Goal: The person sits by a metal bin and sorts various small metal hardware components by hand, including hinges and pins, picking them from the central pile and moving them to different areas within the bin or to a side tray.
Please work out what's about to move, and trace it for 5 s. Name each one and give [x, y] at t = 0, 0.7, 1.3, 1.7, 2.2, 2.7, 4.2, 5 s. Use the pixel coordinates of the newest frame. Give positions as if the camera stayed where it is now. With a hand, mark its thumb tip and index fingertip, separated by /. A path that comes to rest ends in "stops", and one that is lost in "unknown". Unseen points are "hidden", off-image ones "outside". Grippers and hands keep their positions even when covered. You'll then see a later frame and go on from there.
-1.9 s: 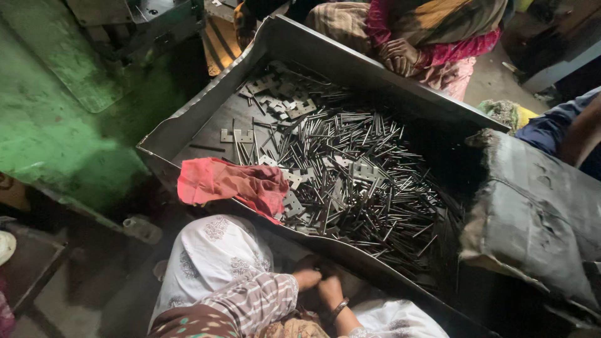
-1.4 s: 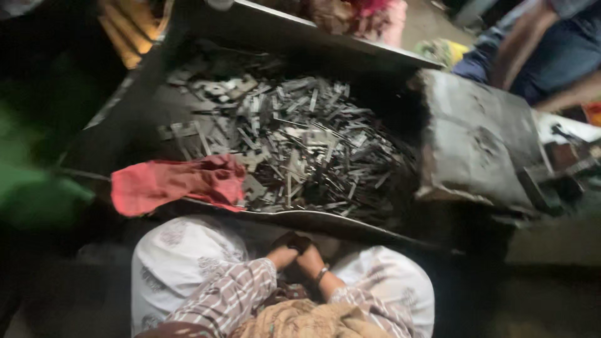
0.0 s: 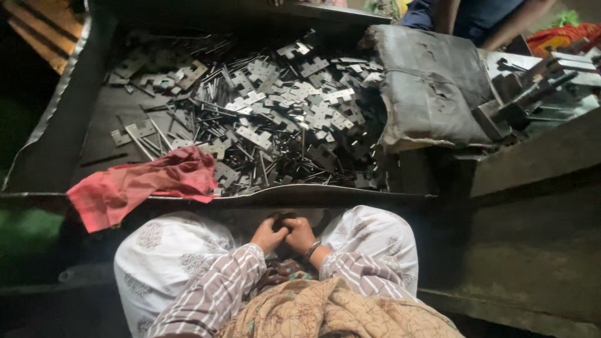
notched steel hinge leaf: [224, 175] [224, 175] [224, 175] [224, 175] [204, 172] [213, 199] [265, 186] [461, 102]
notched steel hinge leaf: [254, 137] [254, 137] [254, 137] [254, 137] [249, 148] [243, 149] [302, 169] [460, 101]
left hand: [287, 228]/[287, 218] [281, 233]/[281, 216] [255, 193]/[241, 176] [266, 197]/[247, 187] [199, 180]/[199, 175] [217, 208]/[212, 199] [244, 172]/[265, 169] [264, 199]/[255, 195]
right hand: [284, 232]/[280, 225] [282, 232]/[281, 224] [295, 159]/[293, 151] [270, 171]/[257, 152] [268, 163]/[269, 152] [252, 164]/[256, 148] [310, 182]/[312, 166] [469, 122]/[476, 98]

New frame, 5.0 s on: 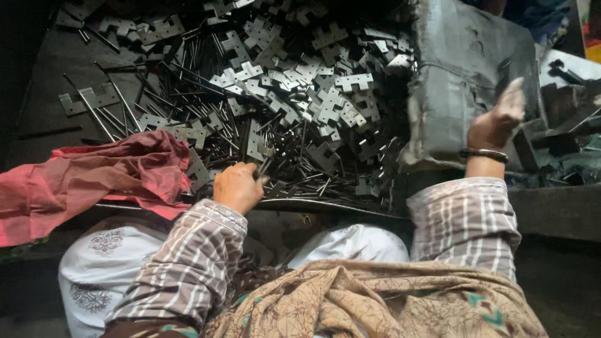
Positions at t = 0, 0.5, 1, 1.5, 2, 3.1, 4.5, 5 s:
notched steel hinge leaf: [507, 83] [470, 103] [470, 103] [470, 103] hidden hidden hidden hidden
notched steel hinge leaf: [507, 83] [474, 103] [474, 103] [474, 103] hidden hidden hidden hidden
notched steel hinge leaf: [255, 141] [255, 141] [246, 149] [269, 146] [268, 158] [202, 147] [471, 114] hidden
notched steel hinge leaf: [324, 156] [324, 156] [327, 157] [337, 162] [342, 161] [322, 132] [476, 114] hidden
notched steel hinge leaf: hidden hidden hidden hidden hidden hidden [236, 125] [214, 127]
left hand: [265, 181]/[254, 175] [260, 190]/[246, 186] [204, 131]/[219, 130] [244, 128]/[265, 121] [281, 170]/[269, 150] [221, 166]/[213, 127] [221, 138]/[219, 136] [228, 133]/[222, 113]
right hand: [510, 108]/[528, 80] [334, 159]/[343, 135] [332, 174]/[337, 148] [340, 165]/[342, 159] [355, 153]/[361, 144] [316, 143]/[325, 126] [323, 127]/[328, 95] [319, 142]/[317, 120]

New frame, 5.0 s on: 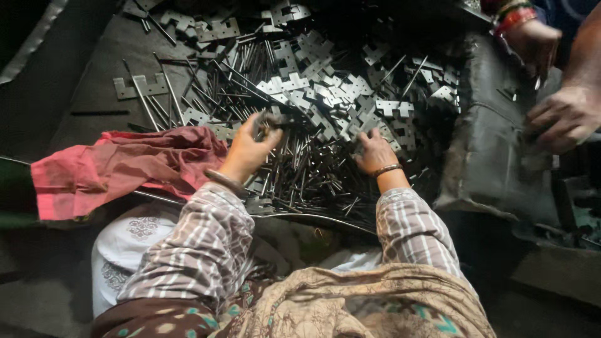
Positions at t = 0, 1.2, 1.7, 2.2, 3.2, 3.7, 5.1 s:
notched steel hinge leaf: [269, 124] [331, 154] [529, 140] [518, 155] hidden hidden hidden
notched steel hinge leaf: [363, 122] [334, 160] [528, 142] [523, 156] hidden hidden hidden
notched steel hinge leaf: hidden hidden hidden [298, 154] [288, 135] [314, 157] [269, 151]
notched steel hinge leaf: hidden hidden hidden [369, 132] [378, 176] [362, 176] [334, 161]
left hand: [282, 132]/[279, 112] [311, 130]/[330, 154] [302, 176]/[298, 149] [282, 140]/[288, 140] [275, 158]/[256, 105] [306, 188]/[325, 157] [267, 133]/[281, 128]
right hand: [357, 157]/[360, 135] [338, 178]/[344, 153] [524, 160]/[536, 137] [377, 159]/[370, 142] [386, 172]/[382, 169] [378, 165]/[369, 160] [336, 174]/[341, 146]

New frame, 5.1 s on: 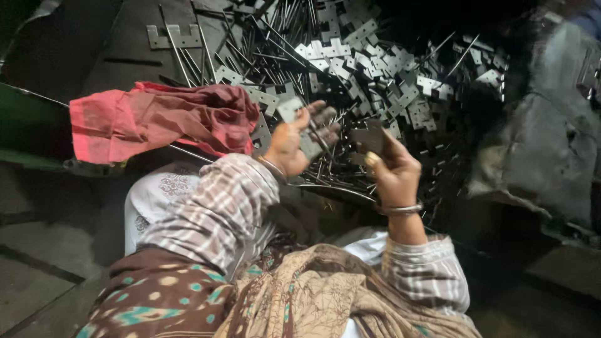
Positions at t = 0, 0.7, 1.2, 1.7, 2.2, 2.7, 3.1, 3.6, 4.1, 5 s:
notched steel hinge leaf: [302, 127] [486, 118] [572, 133] [570, 152] hidden hidden hidden hidden hidden hidden
notched steel hinge leaf: [368, 143] [488, 122] [574, 135] [575, 153] hidden hidden hidden hidden hidden hidden
notched steel hinge leaf: hidden hidden hidden [317, 138] [291, 117] [297, 118] [325, 112] [321, 132] [335, 141] [339, 142]
notched steel hinge leaf: hidden hidden hidden hidden [411, 133] [390, 171] [413, 169] [401, 168] [394, 161] [391, 144]
left hand: [304, 107]/[318, 104] [309, 184]/[297, 173] [295, 158]/[285, 155] [303, 111]/[304, 104] [329, 116]/[333, 109] [326, 133]/[324, 136] [336, 92]/[342, 98] [313, 97]/[323, 108] [334, 103]/[336, 121] [342, 120]/[359, 120]
right hand: [371, 155]/[379, 127] [481, 153]/[509, 130] [533, 151]/[551, 134] [400, 147]/[393, 131] [424, 127]/[425, 122] [400, 171]/[409, 156] [422, 161]/[420, 151] [403, 166]/[409, 153] [394, 158]/[399, 144] [396, 145]/[402, 120]

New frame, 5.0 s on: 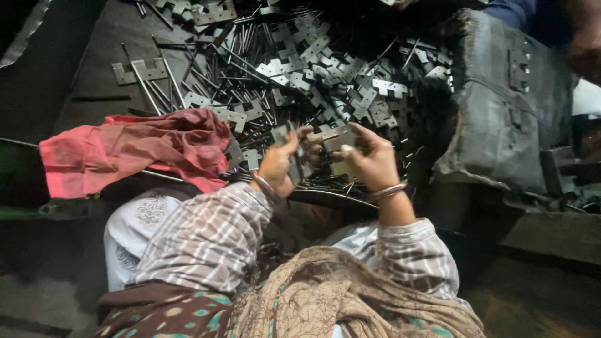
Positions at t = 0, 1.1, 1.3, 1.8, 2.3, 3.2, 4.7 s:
notched steel hinge leaf: [293, 155] [503, 132] stops
notched steel hinge leaf: [340, 150] [507, 133] stops
notched steel hinge leaf: hidden [338, 128] [330, 113] [294, 117] [288, 108] [378, 135] [543, 121]
notched steel hinge leaf: hidden hidden hidden [358, 125] [377, 148] [382, 142] [547, 122]
left hand: [291, 133]/[308, 131] [325, 137]/[319, 135] [303, 128]/[302, 119] [295, 123]/[292, 117] [299, 134]/[291, 122] [352, 134]/[357, 147] [337, 153]/[343, 142]
right hand: [347, 150]/[349, 125] [459, 126]/[465, 107] [373, 128]/[358, 101] [360, 129]/[357, 112] [400, 153]/[384, 152] [369, 174]/[374, 147] [376, 138]/[369, 120]

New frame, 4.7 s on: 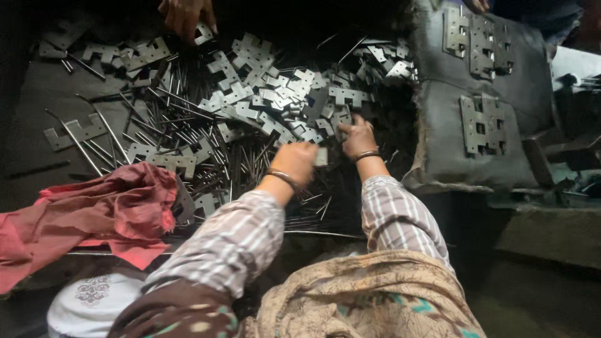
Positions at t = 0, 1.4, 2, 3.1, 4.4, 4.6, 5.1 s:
notched steel hinge leaf: [316, 156] [302, 184] [356, 167] [483, 116] hidden hidden hidden
notched steel hinge leaf: [342, 122] [362, 193] [362, 177] [488, 117] hidden hidden hidden
notched steel hinge leaf: hidden hidden hidden hidden [245, 170] [238, 173] [288, 183]
notched steel hinge leaf: hidden hidden hidden hidden [328, 172] [349, 179] [331, 177]
left hand: [308, 165]/[312, 153] [304, 155]/[318, 158] [351, 165]/[348, 167] [335, 166]/[339, 163] [247, 177]/[248, 155] [247, 165]/[249, 159] [255, 152]/[290, 150]
right hand: [348, 140]/[338, 123] [367, 190]/[363, 186] [364, 191]/[370, 167] [377, 174]/[368, 156] [338, 172]/[331, 163] [360, 186]/[358, 178] [328, 197]/[330, 171]

